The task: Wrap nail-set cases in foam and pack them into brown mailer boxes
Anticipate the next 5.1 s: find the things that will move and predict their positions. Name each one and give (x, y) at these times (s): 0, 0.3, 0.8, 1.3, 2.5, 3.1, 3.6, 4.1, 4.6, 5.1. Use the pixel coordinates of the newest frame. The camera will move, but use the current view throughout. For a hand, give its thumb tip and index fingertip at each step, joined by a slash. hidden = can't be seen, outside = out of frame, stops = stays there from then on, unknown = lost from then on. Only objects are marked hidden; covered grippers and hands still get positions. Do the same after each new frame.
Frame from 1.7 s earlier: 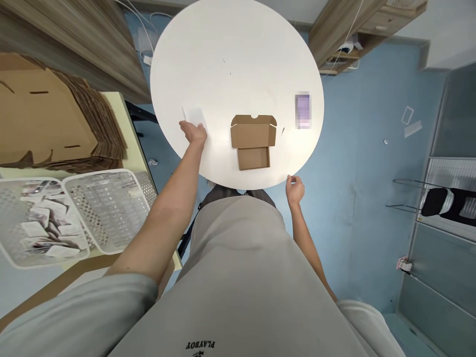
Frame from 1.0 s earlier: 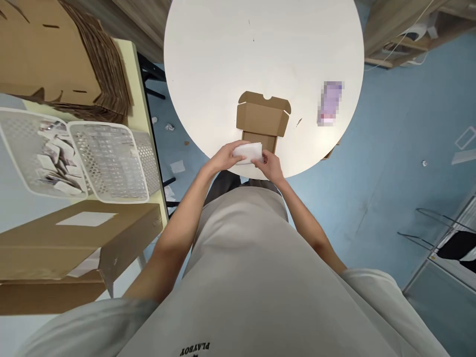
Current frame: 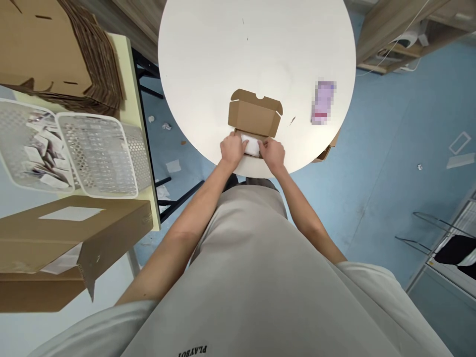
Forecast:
brown mailer box: (253, 126) (253, 128) (253, 129) (252, 148) (252, 146) (253, 144) (259, 146) (259, 143) (258, 141) (266, 153)
left hand: (246, 139)/(240, 136) (237, 112)/(223, 96) (242, 111)/(230, 92) unknown
right hand: (261, 140)/(263, 144) (274, 117)/(280, 113) (269, 115)/(273, 109) (267, 167)/(264, 162) (268, 160)/(265, 167) (268, 157)/(268, 149) (276, 146)/(275, 155) (276, 144)/(273, 149) (274, 141)/(272, 145) (282, 149)/(278, 151)

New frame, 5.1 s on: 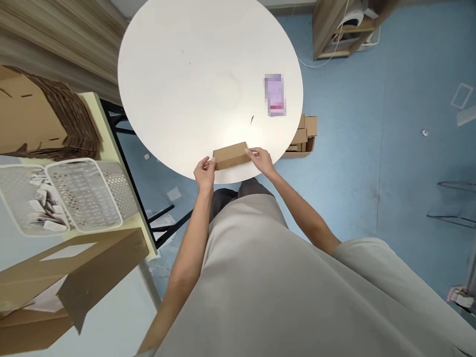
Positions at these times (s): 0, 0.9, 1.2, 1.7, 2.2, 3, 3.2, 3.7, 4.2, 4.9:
brown mailer box: (231, 156) (308, 174) (319, 159) (324, 128) (308, 125) (312, 128) stops
clear nail-set case: hidden hidden hidden hidden hidden hidden hidden (78, 182) (78, 182) (91, 180)
left hand: (213, 156)/(210, 156) (292, 184)/(289, 176) (305, 167)/(302, 161) (324, 137)/(321, 138) (312, 134)/(311, 133) (316, 145)/(313, 147) (302, 146)/(298, 147) (205, 195)/(207, 190) (123, 223)/(131, 217) (75, 217)/(82, 211)
right hand: (244, 147)/(245, 151) (326, 174)/(323, 175) (333, 158)/(332, 160) (329, 121)/(326, 122) (307, 116)/(304, 119) (322, 140)/(319, 139) (312, 137)/(309, 135) (238, 164)/(234, 157) (142, 181)/(140, 176) (96, 175)/(99, 168)

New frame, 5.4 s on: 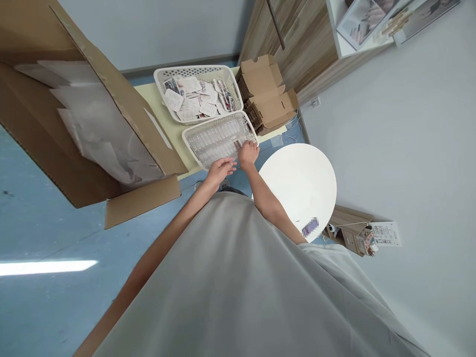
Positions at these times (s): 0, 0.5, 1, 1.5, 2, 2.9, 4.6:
clear nail-set case: (239, 146) (252, 151) (276, 185) (283, 188) (286, 191) (276, 181) (273, 184)
left hand: (234, 163)/(234, 161) (242, 169)/(241, 165) (271, 187)/(268, 178) (279, 193)/(275, 186) (284, 198)/(280, 189) (278, 176)/(276, 180) (238, 161)/(242, 160)
right hand: (241, 146)/(244, 145) (256, 152)/(258, 154) (286, 189)/(284, 189) (289, 189)/(288, 187) (297, 194)/(289, 185) (283, 186)/(282, 179) unknown

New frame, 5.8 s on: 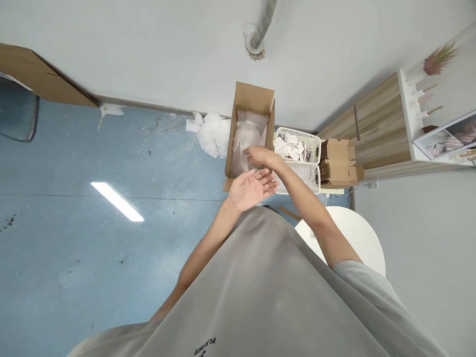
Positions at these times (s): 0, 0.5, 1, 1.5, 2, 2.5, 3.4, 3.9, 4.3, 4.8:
white foam sheet: (246, 144) (324, 127) (351, 200) (357, 259) (361, 286) (372, 286) (342, 261) (331, 258) (330, 260) (331, 264)
left hand: (256, 167)/(266, 170) (277, 147)/(299, 162) (344, 181)/(351, 185) (370, 254)/(377, 242) (361, 284)/(366, 281) (366, 288)/(355, 276) (362, 254)/(349, 244) (322, 254)/(318, 252) (327, 251)/(322, 247) (314, 252)/(311, 251)
right hand: (237, 154)/(238, 151) (349, 149)/(344, 141) (398, 277)/(386, 274) (346, 313)/(336, 312) (356, 307)/(348, 293) (376, 304)/(357, 291) (347, 271)/(339, 272) (329, 269)/(324, 275) (327, 273)/(321, 276) (316, 277)/(311, 283)

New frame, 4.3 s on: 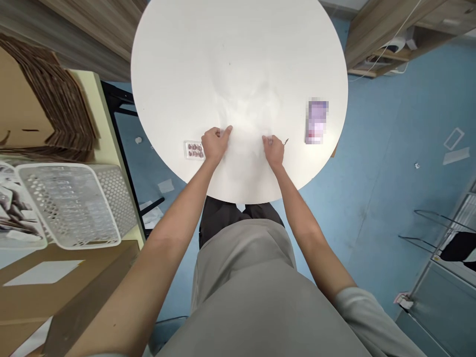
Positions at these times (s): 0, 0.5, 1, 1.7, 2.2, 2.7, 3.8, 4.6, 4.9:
clear nail-set case: (195, 151) (195, 151) (198, 150) (244, 158) (242, 159) (239, 161) hidden hidden hidden
white foam sheet: (244, 124) (249, 126) (250, 129) (252, 129) (251, 130) (237, 119) (241, 113) (239, 118) (239, 116)
left hand: (231, 129)/(224, 139) (233, 152)/(228, 161) (217, 157)/(199, 136) (244, 171)/(241, 151) (243, 170)/(242, 151) (232, 162)/(233, 162) (241, 160)/(249, 153) (238, 179)/(247, 157) (240, 174)/(247, 157)
right hand: (262, 132)/(266, 144) (265, 154)/(270, 165) (271, 157)/(275, 165) (274, 164)/(274, 170) (257, 168)/(257, 171) (231, 172)/(232, 175) (244, 160)/(249, 170) (257, 164)/(248, 154) (253, 165)/(243, 153)

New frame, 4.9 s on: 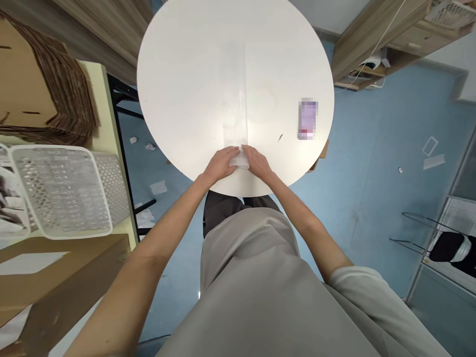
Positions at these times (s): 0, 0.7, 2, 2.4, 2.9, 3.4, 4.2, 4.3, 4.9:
clear nail-set case: hidden (235, 140) (240, 153) (241, 144) hidden hidden hidden hidden hidden
white foam sheet: (236, 111) (232, 104) (240, 126) (243, 120) (244, 121) (239, 140) (236, 133) (237, 130) (239, 154)
left hand: (236, 166)/(243, 150) (227, 140)/(227, 144) (238, 156)/(236, 152) (238, 147)/(234, 152) (239, 147)/(245, 138) (241, 174)/(243, 158) (235, 147)/(229, 133) (237, 150)/(238, 136) (241, 175)/(240, 158)
right hand: (249, 159)/(239, 147) (241, 139)/(245, 144) (245, 155)/(243, 153) (246, 149)/(250, 154) (246, 146)/(242, 142) (245, 173)/(242, 163) (238, 139)/(240, 132) (241, 143)/(235, 138) (244, 174)/(242, 162)

